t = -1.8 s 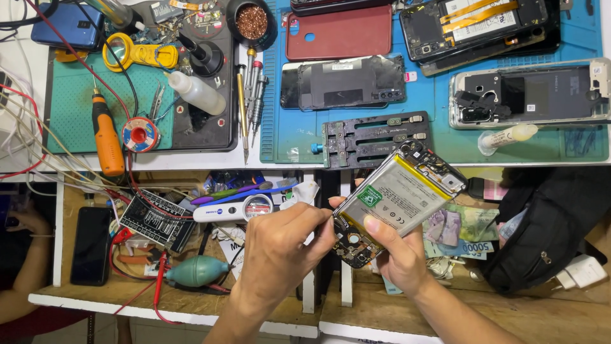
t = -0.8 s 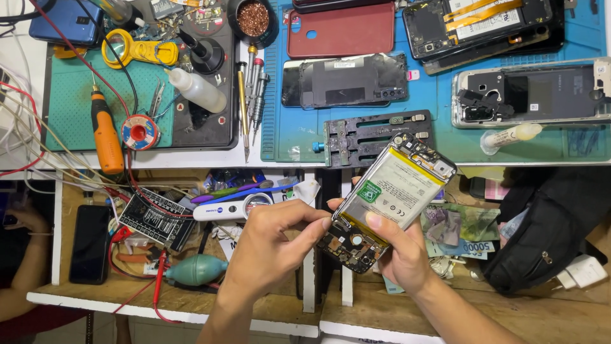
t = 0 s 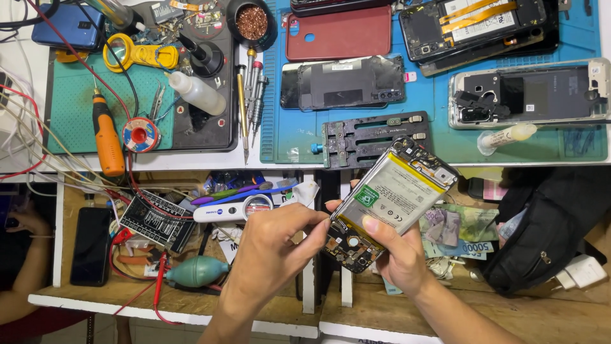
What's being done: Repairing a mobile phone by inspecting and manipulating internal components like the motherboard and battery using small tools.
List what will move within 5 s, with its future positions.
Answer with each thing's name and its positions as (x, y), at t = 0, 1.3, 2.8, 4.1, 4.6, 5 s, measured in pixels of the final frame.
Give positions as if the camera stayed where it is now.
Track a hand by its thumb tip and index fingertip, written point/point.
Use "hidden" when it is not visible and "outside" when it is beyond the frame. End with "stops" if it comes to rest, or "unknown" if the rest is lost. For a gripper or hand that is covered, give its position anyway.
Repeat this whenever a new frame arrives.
opened Oppo phone with exposed battery: (390, 203) (403, 202) (411, 205) (392, 215) (353, 241) (371, 211)
left hand: (328, 224)/(325, 228) (330, 230)/(328, 225) (334, 219)/(333, 221) (344, 237)/(312, 184) (321, 234)/(284, 158) (181, 217)/(176, 176)
right hand: (367, 222)/(355, 188) (381, 220)/(374, 182) (383, 223)/(380, 182) (357, 257)/(391, 191) (399, 212)/(326, 215) (424, 186)/(336, 168)

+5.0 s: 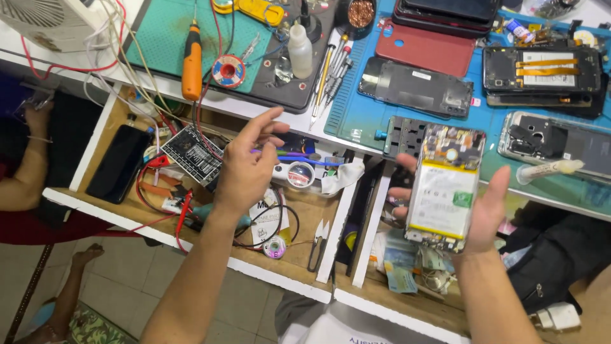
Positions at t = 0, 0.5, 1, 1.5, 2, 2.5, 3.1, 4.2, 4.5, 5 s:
opened Oppo phone with exposed battery: (445, 188) (462, 189) (473, 197) (503, 196) (478, 203) (471, 209) (462, 219) (450, 222) (452, 225) (453, 227)
flat metal Kaisi opening tool: hidden hidden hidden hidden hidden hidden (270, 141) (342, 171) (339, 162) (383, 180)
white handheld magnifier: (282, 173) (282, 173) (282, 173) (279, 176) (258, 172) (251, 179) (306, 173) stops
left hand: (271, 147)/(281, 111) (299, 228)/(297, 221) (307, 197)/(318, 188) (267, 169)/(275, 161) (294, 167)/(298, 173) (299, 177)/(301, 177) (266, 138)/(252, 128) (370, 165)/(368, 150) (361, 161)/(361, 152) (415, 180)/(418, 175)
right hand: (508, 174)/(420, 147) (506, 175)/(443, 151) (514, 183)/(461, 157) (541, 186)/(501, 159) (522, 187)/(474, 162) (521, 185)/(454, 167) (515, 191)/(437, 188) (488, 192)/(420, 182) (485, 194)/(422, 184) (482, 194)/(419, 191)

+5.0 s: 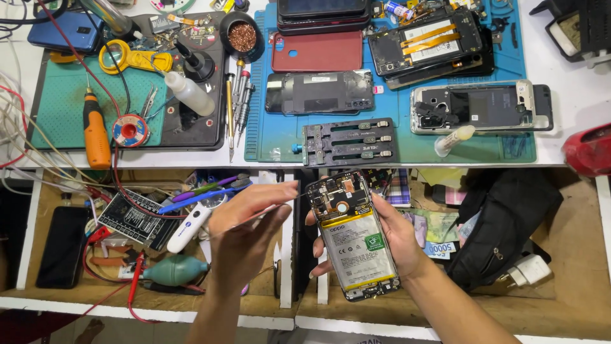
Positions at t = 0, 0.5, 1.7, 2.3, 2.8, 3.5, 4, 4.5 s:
opened Oppo phone with exposed battery: (354, 235) (354, 240) (357, 244) (356, 247) (355, 247) (353, 251) (353, 255) (352, 258)
flat metal Kaisi opening tool: (256, 216) (275, 206) (296, 241) (264, 199) (288, 234) (260, 190) stops
left hand: (289, 207)/(293, 199) (300, 195)/(304, 190) (316, 213)/(316, 206) (297, 196)/(302, 188) (307, 212)/(308, 203) (292, 194)/(296, 194) stops
right hand: (373, 194)/(315, 207) (370, 197)/(313, 206) (368, 204)/(313, 230) (365, 204)/(311, 232) (365, 207)/(313, 236) (362, 208)/(305, 234) (361, 208)/(306, 233) (359, 212)/(305, 249)

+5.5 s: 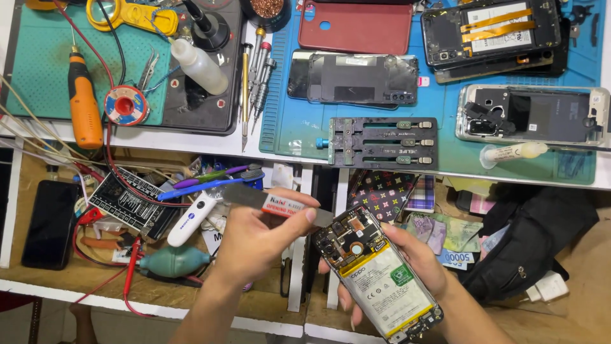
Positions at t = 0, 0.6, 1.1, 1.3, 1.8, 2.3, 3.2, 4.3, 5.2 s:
opened Oppo phone with exposed battery: (378, 274) (378, 283) (379, 277) (381, 280) (381, 269) (374, 262) (373, 263) (379, 273) (388, 267)
flat metal Kaisi opening tool: (278, 204) (280, 211) (283, 242) (276, 255) (274, 257) (300, 270) (310, 282) (305, 273) (255, 210)
left hand: (312, 214)/(317, 208) (311, 219)/(314, 216) (321, 237)/(325, 226) (317, 237)/(321, 228) (306, 238)/(302, 221) (327, 241)/(321, 233) (341, 242)/(329, 236) (322, 246)/(329, 237) (247, 143)/(237, 148)
right hand: (384, 226)/(333, 247) (384, 233)/(325, 256) (391, 233)/(330, 257) (394, 235)/(331, 247) (419, 226)/(347, 207) (416, 232)/(357, 240) (413, 234)/(358, 238) (419, 239)/(342, 236) (428, 232)/(348, 221)

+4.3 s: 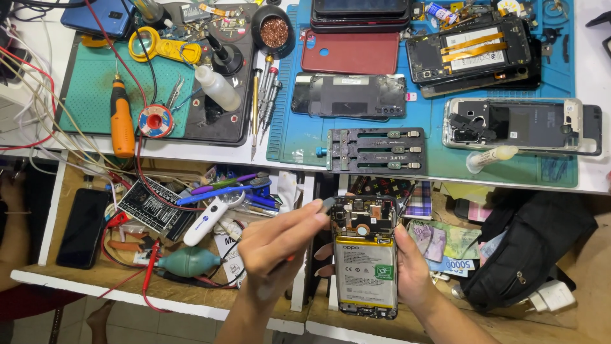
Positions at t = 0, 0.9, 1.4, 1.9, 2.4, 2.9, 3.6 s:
flat metal Kaisi opening tool: (296, 244) (261, 208) stops
metal tweezers: (176, 94) (176, 94) (174, 92) (187, 142) (211, 232) (278, 241) (297, 244)
left hand: (313, 227)/(318, 218) (255, 150)/(247, 155) (176, 92)/(167, 92) (82, 65)/(73, 63) (250, 236)/(249, 187) (304, 233)/(306, 214) (319, 231)/(320, 217)
right hand: (399, 225)/(334, 225) (405, 216)/(339, 211) (405, 217)/(338, 216) (405, 214)/(340, 213) (405, 212)/(341, 213) (402, 215)/(337, 218) (399, 224)/(334, 228)

